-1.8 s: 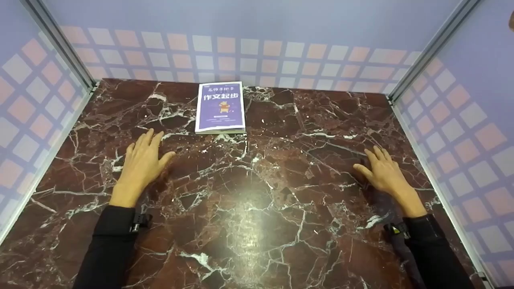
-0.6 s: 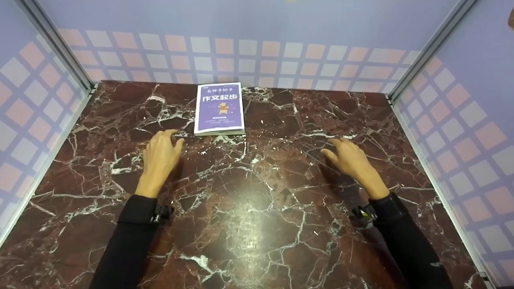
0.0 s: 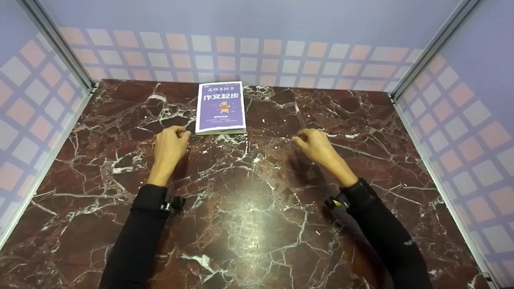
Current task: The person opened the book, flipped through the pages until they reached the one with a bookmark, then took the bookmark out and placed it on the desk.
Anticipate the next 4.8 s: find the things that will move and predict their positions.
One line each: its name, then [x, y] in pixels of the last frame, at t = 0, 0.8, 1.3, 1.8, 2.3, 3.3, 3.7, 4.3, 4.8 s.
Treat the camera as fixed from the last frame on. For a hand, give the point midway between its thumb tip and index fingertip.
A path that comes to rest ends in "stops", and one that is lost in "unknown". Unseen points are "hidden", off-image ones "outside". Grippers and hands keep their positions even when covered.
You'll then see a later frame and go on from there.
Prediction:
purple paperback book: [221, 107] [221, 107] [221, 107] [221, 106] [221, 106] [224, 112] [226, 117] [234, 125] [243, 136]
left hand: [185, 127] [193, 125] [192, 125] [195, 125] [196, 125] [197, 132] [199, 137] [206, 147] [213, 156]
right hand: [292, 134] [257, 131] [244, 125] [239, 125] [239, 127] [243, 132] [246, 137] [254, 148] [266, 160]

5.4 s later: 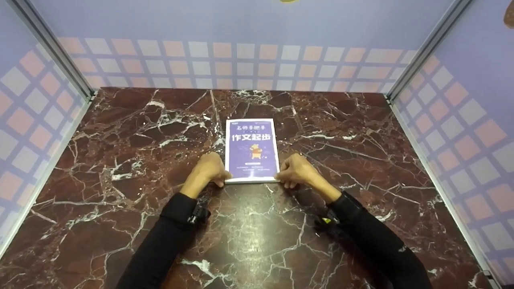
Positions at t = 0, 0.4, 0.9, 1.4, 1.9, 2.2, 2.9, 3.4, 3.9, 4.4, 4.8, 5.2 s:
purple paperback book: [251, 149] [258, 156] [266, 162] [272, 168] [275, 171] stops
left hand: [224, 175] [231, 182] [238, 188] [246, 193] [248, 197] [248, 198] [248, 198] [247, 198] [247, 197] [250, 192] [251, 185] [251, 186]
right hand: [276, 176] [283, 183] [291, 191] [298, 197] [302, 201] [303, 201] [302, 199] [302, 199] [298, 190] [299, 186] stops

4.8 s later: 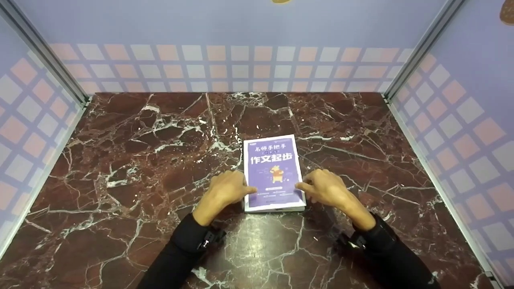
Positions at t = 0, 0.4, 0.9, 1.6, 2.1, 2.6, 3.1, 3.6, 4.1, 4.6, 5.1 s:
left hand: [247, 190] [247, 190] [251, 186] [252, 184] [263, 186] [262, 186] [262, 186] [263, 185] [270, 176] [273, 170] [265, 166]
right hand: [295, 186] [296, 188] [296, 181] [296, 181] [296, 181] [293, 180] [293, 180] [290, 180] [283, 175] [276, 175] [270, 178]

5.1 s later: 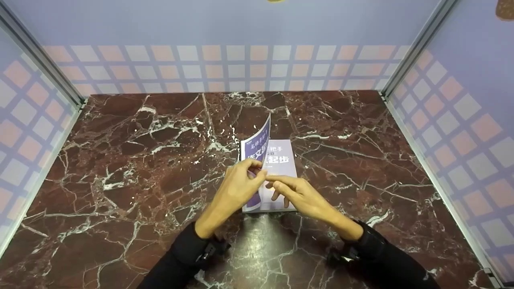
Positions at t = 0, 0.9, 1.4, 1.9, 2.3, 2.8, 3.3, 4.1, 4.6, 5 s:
purple paperback book: [268, 171] [265, 172] [261, 172] [254, 173] [252, 174] [251, 174] stops
left hand: [262, 167] [234, 160] [227, 165] [220, 165] [214, 167] [210, 167] [203, 171] [200, 170] [221, 175] [228, 183]
right hand: [267, 178] [263, 185] [254, 197] [247, 209] unknown

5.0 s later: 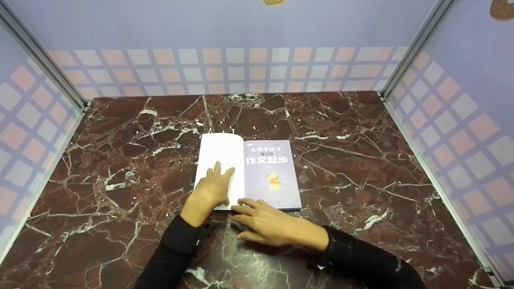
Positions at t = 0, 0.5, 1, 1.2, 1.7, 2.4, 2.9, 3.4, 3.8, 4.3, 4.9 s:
right hand: [231, 223] [234, 222] [250, 206] [257, 203] [269, 202] [274, 193] [279, 195] [287, 197] [289, 190] [282, 185] [282, 166]

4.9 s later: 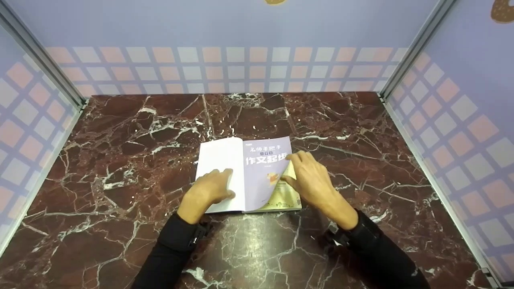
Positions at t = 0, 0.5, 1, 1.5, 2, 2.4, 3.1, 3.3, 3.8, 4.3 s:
left hand: [229, 180] [228, 178] [226, 175] [225, 173] [221, 174] [220, 165] [225, 147] [225, 145] [228, 148] [247, 165]
right hand: [282, 166] [286, 164] [270, 159] [261, 163] [255, 164] [250, 168] [246, 173] [245, 174] [242, 179] [241, 186]

